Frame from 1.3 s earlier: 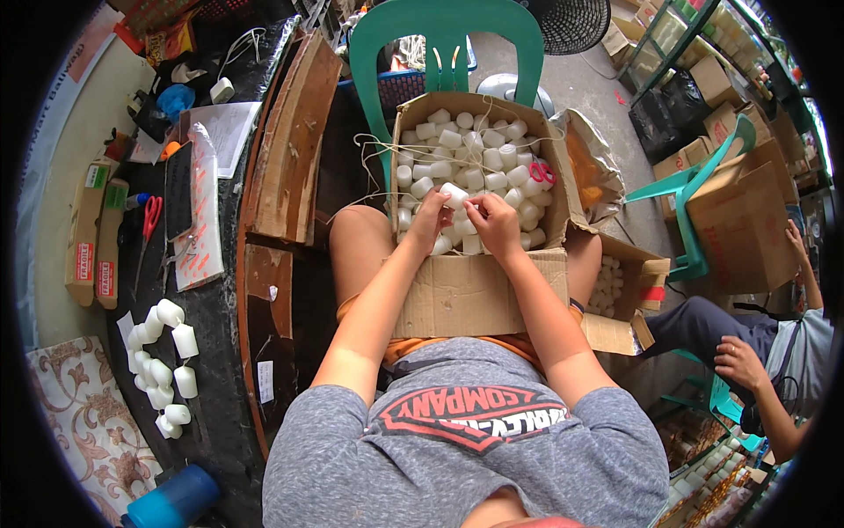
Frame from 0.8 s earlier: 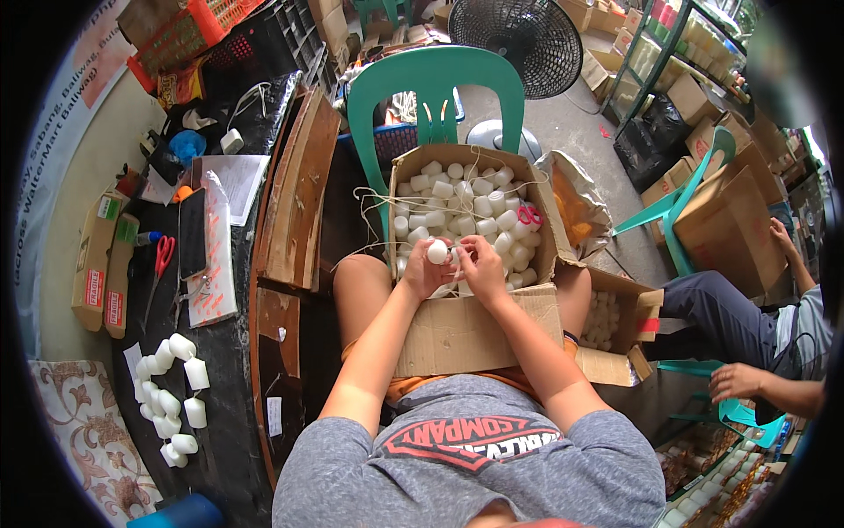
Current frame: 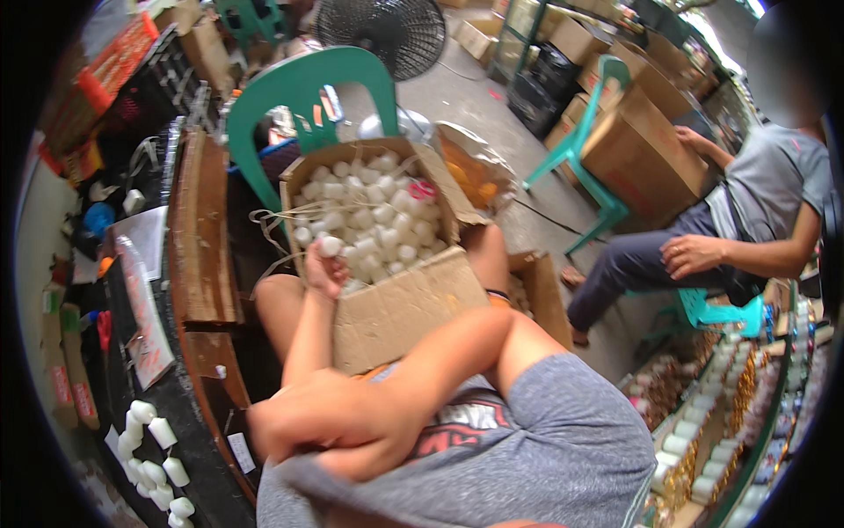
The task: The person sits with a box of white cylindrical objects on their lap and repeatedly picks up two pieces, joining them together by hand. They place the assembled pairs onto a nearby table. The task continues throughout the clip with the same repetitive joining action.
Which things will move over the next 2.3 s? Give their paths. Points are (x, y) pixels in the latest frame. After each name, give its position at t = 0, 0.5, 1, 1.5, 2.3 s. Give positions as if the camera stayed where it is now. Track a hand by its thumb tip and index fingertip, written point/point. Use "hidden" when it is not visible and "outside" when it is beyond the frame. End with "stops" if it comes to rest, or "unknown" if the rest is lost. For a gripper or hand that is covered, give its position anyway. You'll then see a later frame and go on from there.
white cylindrical piece: (330, 246) (326, 246) (329, 245) (333, 246) (347, 244)
left hand: (317, 239)/(333, 242) (315, 239)/(330, 243) (317, 239)/(335, 244) (321, 238)/(334, 244) (336, 238)/(349, 242)
right hand: (303, 480)/(303, 463) outside outside (372, 510)/(374, 499) (188, 378)/(178, 371)

